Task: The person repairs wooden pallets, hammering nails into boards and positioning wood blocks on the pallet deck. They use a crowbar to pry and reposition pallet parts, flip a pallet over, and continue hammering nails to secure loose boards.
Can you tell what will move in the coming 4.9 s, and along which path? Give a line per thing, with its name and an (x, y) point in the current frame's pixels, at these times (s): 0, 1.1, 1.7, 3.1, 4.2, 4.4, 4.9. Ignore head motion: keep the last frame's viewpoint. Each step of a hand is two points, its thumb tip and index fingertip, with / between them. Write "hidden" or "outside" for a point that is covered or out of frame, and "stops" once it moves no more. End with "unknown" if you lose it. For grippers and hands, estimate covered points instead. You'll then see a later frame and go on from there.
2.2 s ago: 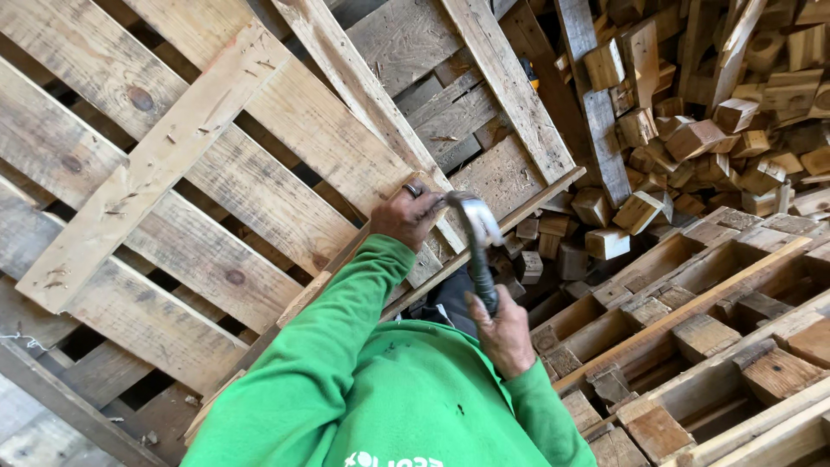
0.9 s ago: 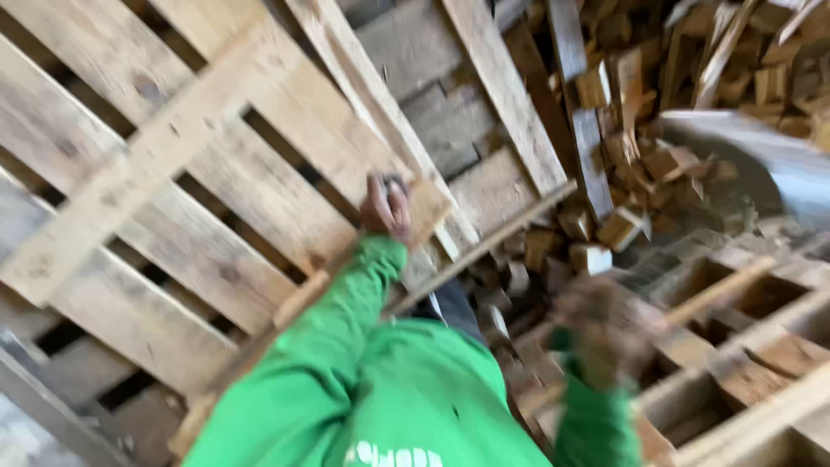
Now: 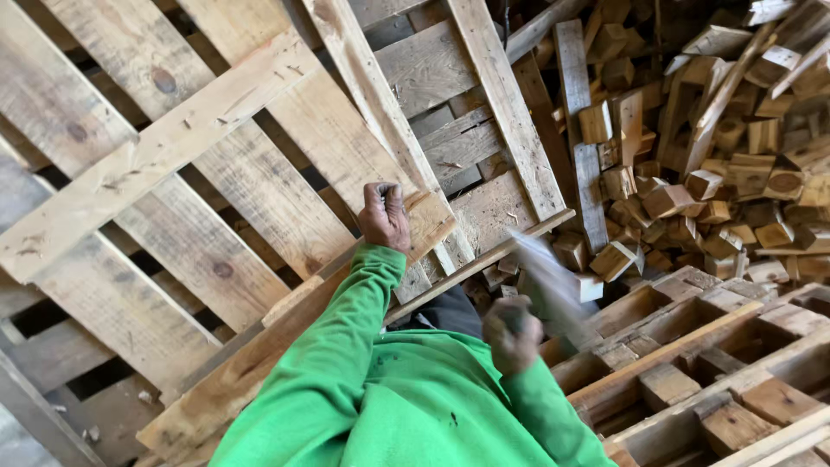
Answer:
claw hammer with dark grip: (538, 296) (449, 244) (464, 216) (462, 218) (466, 204) (586, 162) (649, 117)
long orange-tinted wooden plank: (298, 324) (298, 310) (298, 310) (298, 310) (291, 311) stops
bunch of metal nails: (385, 198) (357, 253) (396, 249) (393, 239) (390, 210) (373, 217) (329, 212)
left hand: (395, 181)/(393, 186) (341, 237)/(349, 227) (377, 233)/(382, 233) (388, 218)/(390, 217) (410, 203)/(397, 196) (376, 198)/(373, 191) (324, 196)/(328, 206)
right hand: (488, 312)/(491, 306) (471, 276)/(481, 268) (484, 249)/(489, 247) (478, 254)/(481, 258) (498, 246)/(500, 242) (554, 247)/(536, 231) (621, 180)/(578, 165)

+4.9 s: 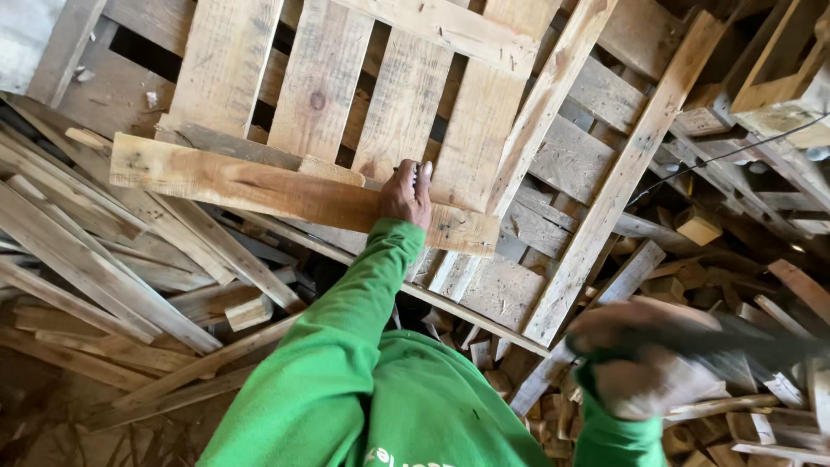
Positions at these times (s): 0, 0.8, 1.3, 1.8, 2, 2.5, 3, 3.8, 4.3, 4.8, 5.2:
claw hammer with dark grip: (726, 342) (709, 334) (818, 298) (728, 343) (597, 347) (509, 281) (539, 247) (527, 250) stops
long orange-tinted wooden plank: (305, 196) (304, 197) (306, 197) (305, 198) (306, 201) (304, 203) (314, 203) (306, 192) (310, 198) (318, 206) (330, 209)
left hand: (428, 164)/(420, 173) (430, 160)/(422, 169) (433, 160)/(425, 167) (430, 161)/(428, 148) (425, 163)/(422, 145) (424, 166)/(424, 157) (276, 220)/(282, 238) (223, 177)/(227, 201) (207, 182)/(210, 206) (222, 194)/(229, 215) (237, 203)/(239, 221)
right hand: (662, 363)/(635, 327) (666, 347)/(646, 328) (815, 411)/(770, 371) (604, 359)/(589, 348) (511, 324)/(514, 317) (492, 323)/(483, 337) (526, 274)/(540, 280) (456, 263)/(481, 219) (451, 265)/(479, 223) (438, 276)/(463, 251) (447, 278)/(467, 249)

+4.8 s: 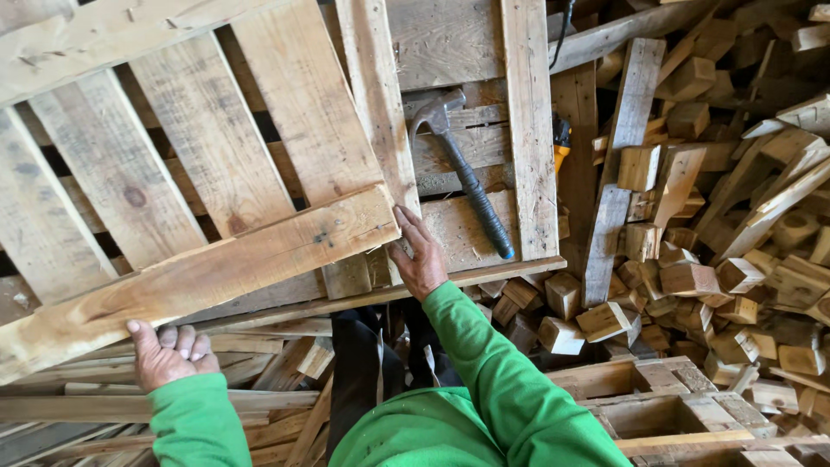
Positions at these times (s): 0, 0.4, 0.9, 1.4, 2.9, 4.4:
long orange-tinted wooden plank: (201, 276) (206, 275) (168, 253) stops
square wooden block: hidden hidden hidden hidden (220, 298) outside
left hand: (123, 323)/(151, 332) (139, 323)/(161, 333) (138, 384)/(162, 367) (206, 354)/(216, 344) (205, 289)/(233, 300) (14, 378)/(16, 313)
right hand: (388, 246)/(394, 203) (392, 244)/(393, 200) (412, 249)/(418, 212) (251, 314)/(243, 308) (258, 329)/(250, 328) (18, 326)/outside

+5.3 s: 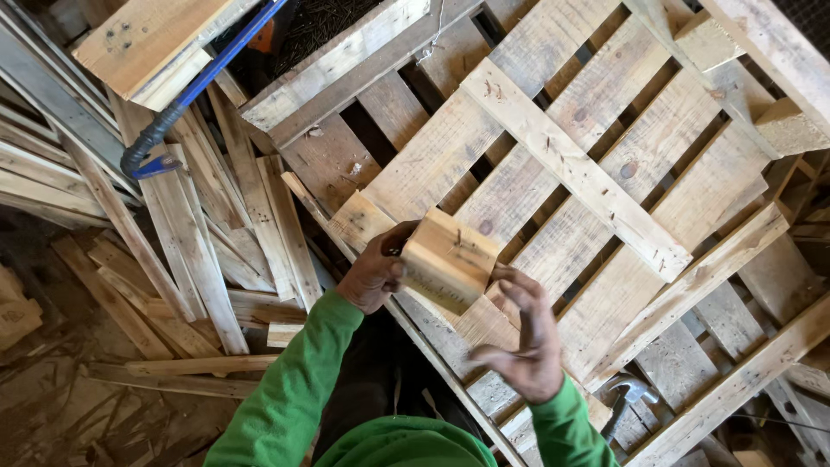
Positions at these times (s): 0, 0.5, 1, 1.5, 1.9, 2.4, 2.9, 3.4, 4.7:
long orange-tinted wooden plank: (477, 318) (477, 318) (460, 295) (452, 286) (455, 286) (442, 284) (434, 285) (452, 290) (464, 322)
square wooden block: (449, 259) (456, 281) (410, 178) (384, 200) (383, 211) (360, 202) (358, 200) (372, 206) (343, 218)
left hand: (404, 266)/(434, 228) (415, 295)/(432, 228) (376, 251)/(377, 249) (376, 241)/(358, 235) (382, 242)/(364, 235) (372, 239)/(356, 231) (360, 253)/(326, 193) (393, 269)/(353, 213) (398, 291)/(405, 292)
right hand: (469, 341)/(504, 275) (483, 269)/(462, 246) (428, 178)/(427, 160) (415, 206)/(410, 193) (420, 213)/(413, 204) (409, 193)/(398, 190) (363, 260)/(380, 187) (375, 250)/(387, 188) (459, 407)/(461, 389)

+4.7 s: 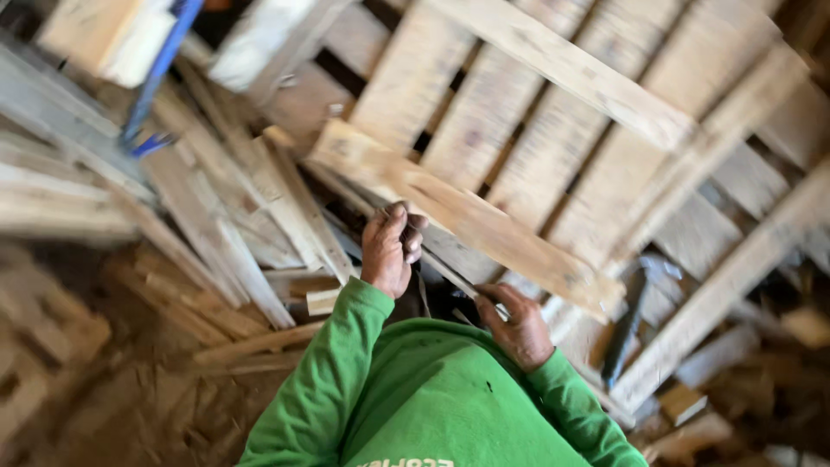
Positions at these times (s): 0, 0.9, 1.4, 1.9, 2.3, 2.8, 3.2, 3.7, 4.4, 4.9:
long orange-tinted wooden plank: (467, 223) (460, 247) (453, 244) (472, 228) (469, 211) (451, 199) (451, 191) stops
square wooden block: (332, 143) (332, 143) (332, 143) (332, 143) (342, 131) (345, 134) stops
left hand: (397, 207)/(404, 207) (494, 302)/(518, 255) (496, 305)/(518, 256) (469, 227)/(458, 217) (377, 175)/(318, 141) (382, 188)/(335, 149) (389, 190)/(340, 151) (389, 193)/(342, 155) (387, 194)/(342, 155) (379, 182)/(336, 150)
right hand: (478, 303)/(477, 288) (548, 320)/(563, 298) (548, 322)/(562, 297) (604, 323)/(627, 307) (448, 226)/(450, 192) (368, 186)/(379, 123) (368, 179)/(379, 123) (364, 179)/(377, 122) (368, 180)/(380, 124) (369, 181)/(382, 127)

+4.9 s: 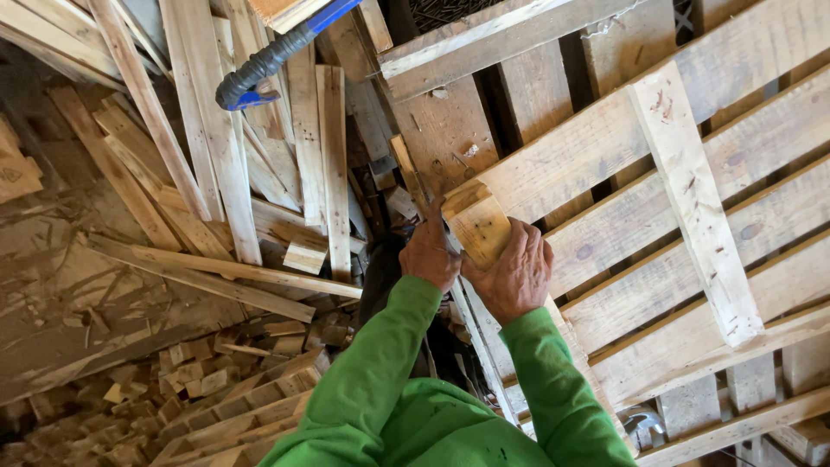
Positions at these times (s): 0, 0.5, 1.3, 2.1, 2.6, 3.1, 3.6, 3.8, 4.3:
claw hammer with dark grip: (643, 428) (643, 428) (643, 428) (643, 428) (643, 428) (643, 428) outside outside (580, 358)
long orange-tinted wooden plank: (542, 322) (564, 372) (532, 393) (519, 368) (514, 363) (540, 335) stops
bunch of metal nails: hidden hidden hidden hidden hidden (519, 348) (475, 318) (454, 301) (442, 248)
left hand: (462, 250)/(437, 195) (432, 254)/(399, 214) (485, 378)/(533, 343) (480, 371)/(521, 335) (478, 374)/(520, 336) (524, 357)/(534, 339) (473, 301)/(479, 300) (452, 281)/(457, 277) (449, 225)/(446, 232)
right hand: (463, 259)/(510, 218) (469, 314)/(533, 268) (538, 440)/(554, 428) (529, 423)/(536, 407) (530, 427)/(538, 410) (567, 452)/(591, 462) (583, 416)/(590, 427) (605, 422)/(605, 428) (509, 361)/(507, 361)

